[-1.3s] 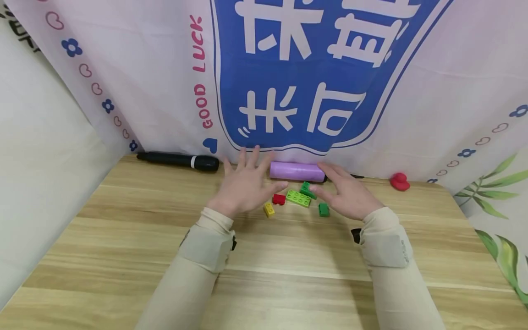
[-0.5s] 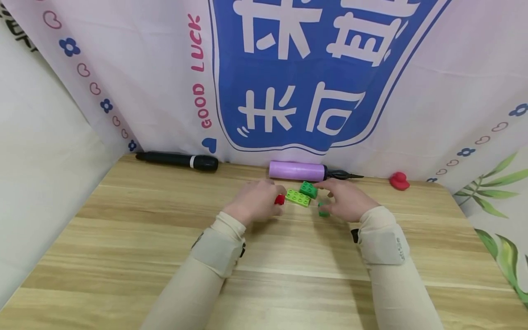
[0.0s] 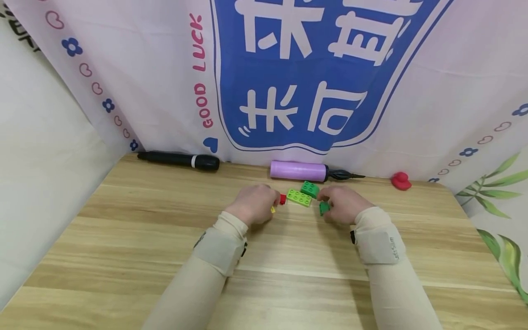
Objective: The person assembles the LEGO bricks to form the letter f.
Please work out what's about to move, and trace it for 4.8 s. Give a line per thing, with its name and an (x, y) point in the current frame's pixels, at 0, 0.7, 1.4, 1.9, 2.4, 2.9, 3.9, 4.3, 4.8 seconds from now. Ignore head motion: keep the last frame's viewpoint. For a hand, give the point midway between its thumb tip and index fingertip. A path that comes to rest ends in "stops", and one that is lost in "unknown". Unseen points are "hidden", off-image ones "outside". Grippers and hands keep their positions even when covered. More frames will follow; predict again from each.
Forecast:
small yellow brick: (273, 210) (276, 212) (281, 213) (282, 214) (285, 215) (288, 215) (289, 222) stops
small green brick: (324, 208) (318, 201) (314, 192) (312, 190) (308, 192) (298, 203) (291, 213) stops
left hand: (265, 208) (264, 211) (277, 215) (270, 216) (274, 217) (276, 220) stops
right hand: (313, 208) (308, 202) (306, 193) (303, 190) (299, 193) (291, 203) (284, 214) stops

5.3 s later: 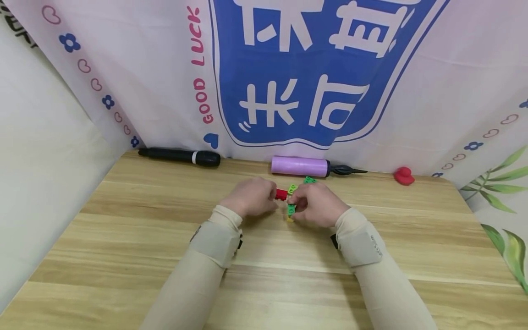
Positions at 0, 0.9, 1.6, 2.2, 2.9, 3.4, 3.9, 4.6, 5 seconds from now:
long lime green plate: (294, 190) (294, 190) (294, 190) (294, 190) (294, 190) (297, 193) (299, 200) (296, 201) (294, 205)
left hand: (267, 203) (270, 201) (268, 202) (269, 200) (270, 197) (267, 197) (264, 196) (278, 197) (279, 204)
right hand: (284, 212) (285, 214) (285, 214) (285, 215) (285, 214) (292, 198) (297, 206) (293, 203) (291, 206)

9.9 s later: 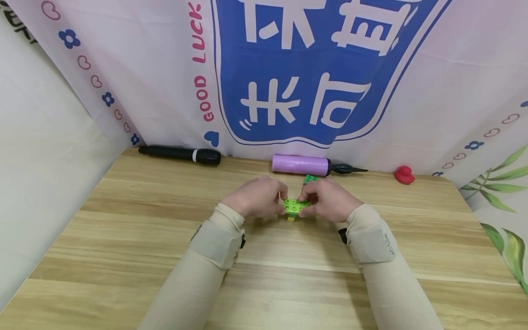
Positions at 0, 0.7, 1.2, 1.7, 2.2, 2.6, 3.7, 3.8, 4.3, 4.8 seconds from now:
small red brick: hidden hidden hidden (274, 196) (273, 201) (272, 204) (271, 207) (271, 207) (271, 201) (271, 201)
left hand: (276, 208) (275, 210) (275, 210) (270, 199) (266, 201) (262, 204) (263, 210) (263, 210) (263, 202) (264, 201)

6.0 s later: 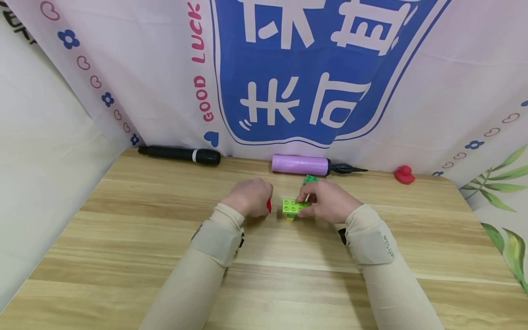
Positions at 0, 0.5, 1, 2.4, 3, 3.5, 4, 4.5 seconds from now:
small red brick: (269, 205) (271, 200) (279, 194) (292, 202) stops
left hand: (258, 207) (260, 203) (270, 199) (283, 206) stops

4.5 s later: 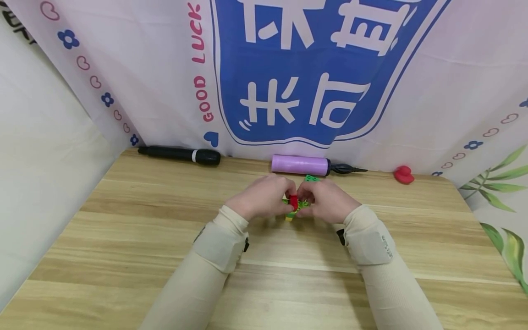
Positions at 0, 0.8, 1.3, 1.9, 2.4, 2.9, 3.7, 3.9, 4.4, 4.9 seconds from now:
left hand: (285, 205) (282, 208) (280, 208) (281, 207) (281, 207) (281, 207) (270, 206) (275, 205) stops
right hand: (289, 207) (291, 211) (291, 213) (292, 213) (291, 213) (290, 213) (290, 209) (290, 207) (297, 188) (303, 185)

